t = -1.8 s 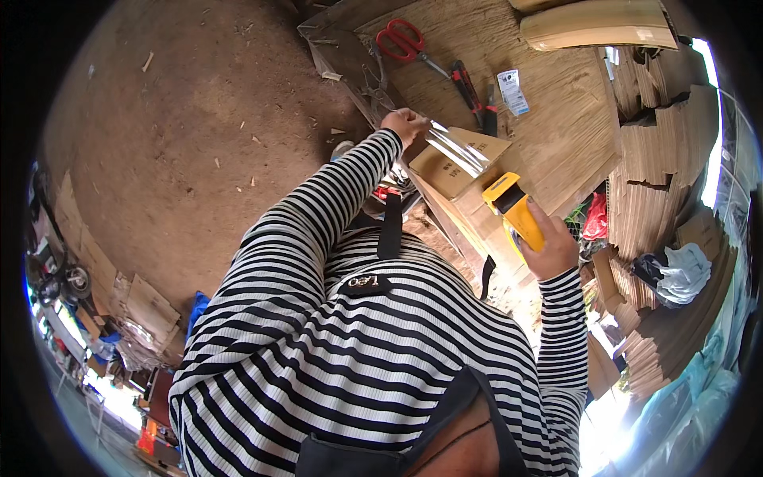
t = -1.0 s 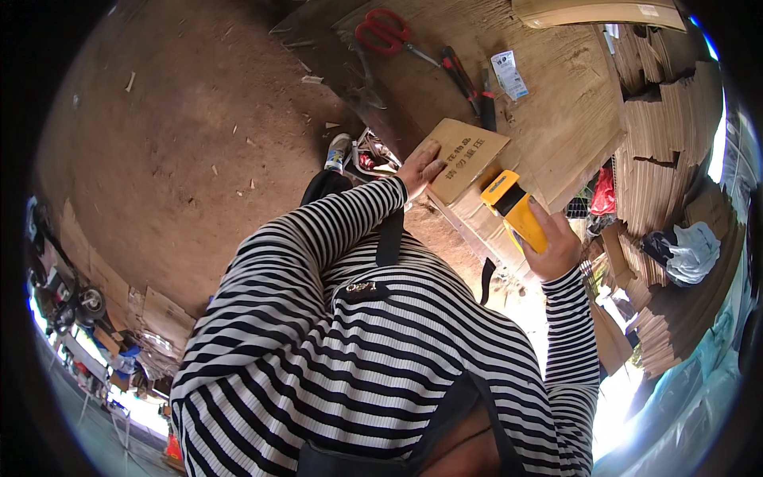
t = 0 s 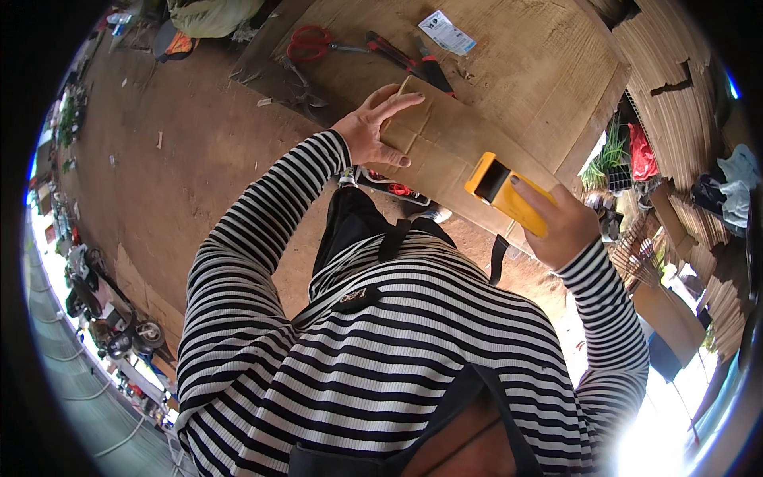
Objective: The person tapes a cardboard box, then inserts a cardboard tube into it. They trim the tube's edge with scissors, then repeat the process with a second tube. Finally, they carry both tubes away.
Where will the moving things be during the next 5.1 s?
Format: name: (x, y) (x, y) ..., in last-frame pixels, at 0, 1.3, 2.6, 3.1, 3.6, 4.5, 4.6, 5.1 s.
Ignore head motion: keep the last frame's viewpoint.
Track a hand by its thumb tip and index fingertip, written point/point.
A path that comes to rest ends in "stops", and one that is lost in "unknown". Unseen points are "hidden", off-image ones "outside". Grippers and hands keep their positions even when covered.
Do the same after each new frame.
long cardboard box: (459, 155) (476, 184) (537, 203) (536, 197) (531, 197) (449, 152) (461, 146) (483, 162)
yellow tape dispenser: (510, 194) (584, 259) (562, 255) (531, 231) (554, 223) (562, 217) (544, 189) (474, 108)
left hand: (403, 165)/(417, 97) (426, 126)/(434, 79) (542, 242)/(563, 223) (531, 246)/(549, 237) (534, 245)/(544, 231) (384, 103)/(360, 87) (386, 107)/(362, 90) (429, 100)/(416, 95)
right hand: (532, 226)/(519, 182) (590, 279)/(596, 256) (563, 264)/(569, 250) (536, 243)/(534, 223) (552, 230)/(559, 211) (558, 241)/(582, 219) (532, 209)/(556, 183) (480, 126)/(522, 93)

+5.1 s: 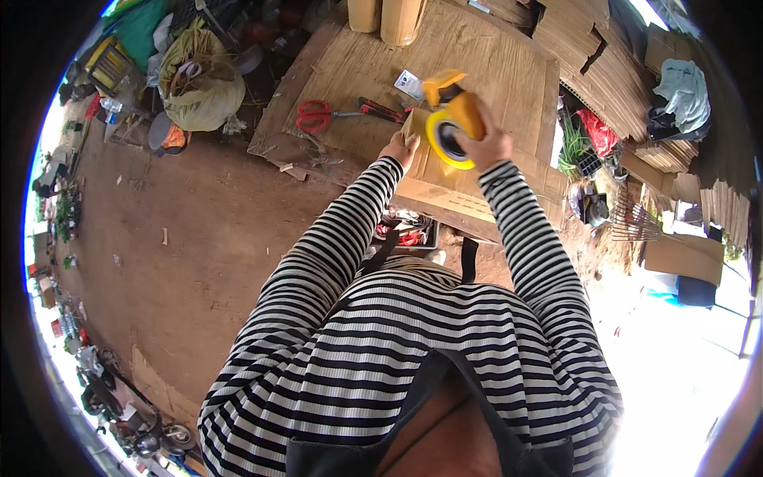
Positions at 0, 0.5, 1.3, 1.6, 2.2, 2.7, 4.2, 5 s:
long cardboard box: (471, 173) (470, 172) (360, 172) (285, 218) (217, 163) (165, 94) outside outside
yellow tape dispenser: (453, 122) (558, 187) (530, 145) (421, 140) (379, 130) (368, 117) (334, 80) (334, 80)
rolled cardboard tube: (403, 20) (403, 20) (403, 20) (403, 20) (403, 20) (403, 20) (403, 20) (453, 55)
rolled cardboard tube: (364, 14) (364, 14) (364, 14) (364, 14) (364, 14) (364, 14) (364, 14) (439, 19)
left hand: (416, 136)/(403, 138) (415, 128)/(398, 136) (206, 201)/(229, 185) (225, 229)/(224, 221) (135, 207)/(141, 201) (115, 111)/(121, 107) outside outside
right hand: (461, 133)/(480, 99) (575, 190)/(568, 185) (531, 157)/(520, 137) (436, 145)/(426, 130) (386, 133)/(384, 132) (379, 126)/(375, 126) outside (496, 14)/(505, 20)

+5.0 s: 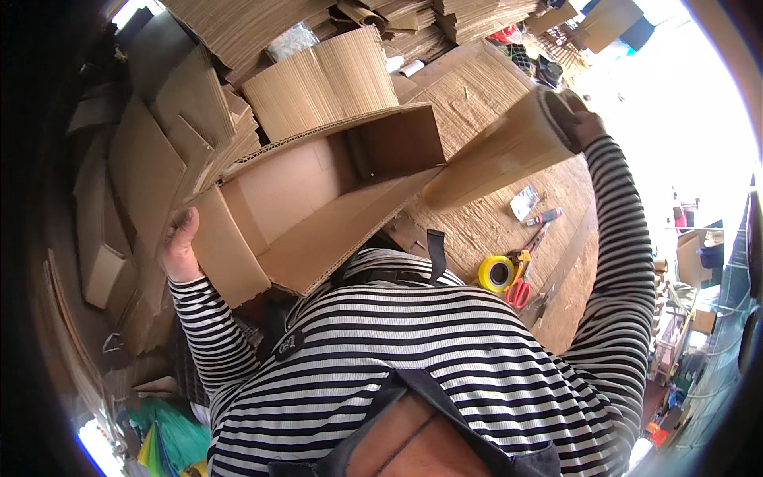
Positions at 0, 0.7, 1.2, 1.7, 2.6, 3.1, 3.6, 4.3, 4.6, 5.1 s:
long cardboard box: (316, 200) (413, 199) (415, 200) (417, 187) (427, 180) stops
rolled cardboard tube: (525, 161) (583, 164) (593, 158) (597, 146) (653, 196) (407, 173) (528, 183) (416, 131) (406, 151) (425, 169)
rolled cardboard tube: (498, 149) (565, 135) (566, 133) (565, 126) stops
left hand: (190, 207)/(200, 197) (289, 129)/(293, 128) (336, 141)/(337, 135) (344, 139)/(340, 116) (535, 173)/(531, 181) (520, 205)/(514, 210) (525, 214)/(520, 213) (213, 108)/(239, 86) (283, 145)/(286, 138) (316, 139)/(333, 132)
right hand: (562, 122)/(563, 117) (606, 129)/(612, 122) (618, 121)/(630, 126) (625, 150)/(635, 142) (691, 176)/(689, 158) (550, 222)/(539, 213) (541, 238)/(517, 230) (574, 189)/(558, 176) (531, 166)/(526, 161) (525, 187)/(528, 183)

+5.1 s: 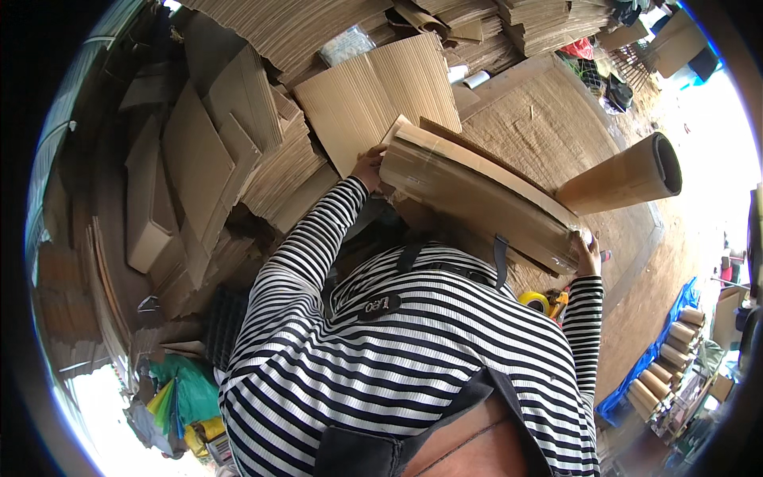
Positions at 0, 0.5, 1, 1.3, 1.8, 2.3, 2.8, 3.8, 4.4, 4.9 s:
long cardboard box: (465, 221) (465, 221) (465, 221) (465, 221) (465, 221) (465, 221) (465, 221) (479, 201) (484, 203) (500, 198)
rolled cardboard tube: (479, 197) (491, 195) (485, 194) (485, 197) (493, 204) (492, 202) (490, 204) (482, 198) (485, 200) (503, 198)
left hand: (373, 151)/(390, 147) (401, 151)/(409, 139) (402, 139)/(418, 125) (402, 142)/(410, 136) (425, 178)/(453, 145) (426, 181)/(456, 145) (429, 183)/(455, 148) (421, 160)/(413, 141) (427, 141)/(405, 136) (447, 137)/(436, 121)
right hand: (575, 233)/(581, 227) (574, 237)/(580, 243) (565, 245)/(570, 253) (562, 248)/(576, 246) (555, 247)/(573, 237) (549, 256)/(571, 239) (530, 251)/(559, 236) (533, 261)/(561, 242) (496, 249)/(497, 244) (513, 255)/(514, 252)

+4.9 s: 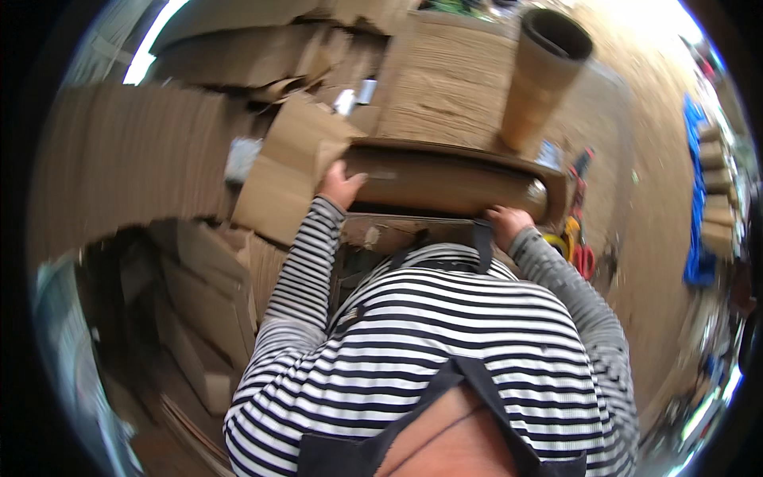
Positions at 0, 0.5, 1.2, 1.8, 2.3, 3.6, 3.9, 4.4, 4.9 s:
long cardboard box: (444, 188) (393, 182) (518, 215) (537, 222) (517, 216) (547, 186) (500, 188) (394, 102) (420, 93)
rolled cardboard tube: (447, 185) (425, 204) (487, 227) hidden hidden (664, 184) (644, 205) (583, 188) (555, 147)
left hand: (362, 174)/(346, 165) (396, 178)/(382, 159) (506, 159)/(541, 102) (550, 160)/(541, 143) (527, 140)/(516, 133) (549, 293)/(593, 271) (429, 222)/(445, 174) (325, 27)/(331, 6) (399, 45)/(397, 10)
right hand: (492, 226)/(492, 222) (469, 201)/(452, 192) (503, 242)/(510, 219) (544, 254)/(540, 246) (515, 254)/(521, 252) (686, 202)/(693, 200) (658, 232)/(672, 234) (585, 200)/(604, 206) (551, 147)/(563, 141)

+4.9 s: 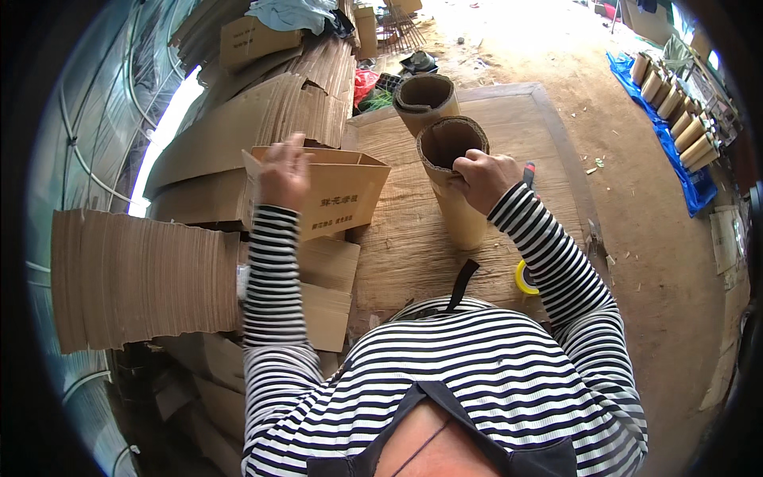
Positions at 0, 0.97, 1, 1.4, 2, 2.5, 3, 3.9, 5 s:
long cardboard box: (328, 193) (344, 243) stops
rolled cardboard tube: (458, 181) (466, 184) (467, 181) (450, 180) (441, 203) (477, 220) (512, 229) (495, 239) (493, 248)
red-handled scissors: (560, 252) (560, 257) (560, 255) (558, 259) (562, 245) (564, 244) (568, 256) (566, 232) (568, 233)
left hand: (318, 163)/(308, 138) (449, 187)/(435, 173) (450, 187)/(435, 173) (416, 168)/(409, 151) (438, 167)/(451, 149) (443, 207)/(445, 181) (481, 222)/(477, 192) (464, 225)/(467, 196) (473, 217)/(488, 201)
right hand: (454, 182)/(463, 172) (553, 280)/(560, 262) (553, 279)/(560, 262) (560, 278)/(567, 253) (546, 264)/(563, 233) (553, 275)/(562, 219) (567, 268)/(571, 238) (565, 245)/(576, 216) (570, 254)/(581, 222)

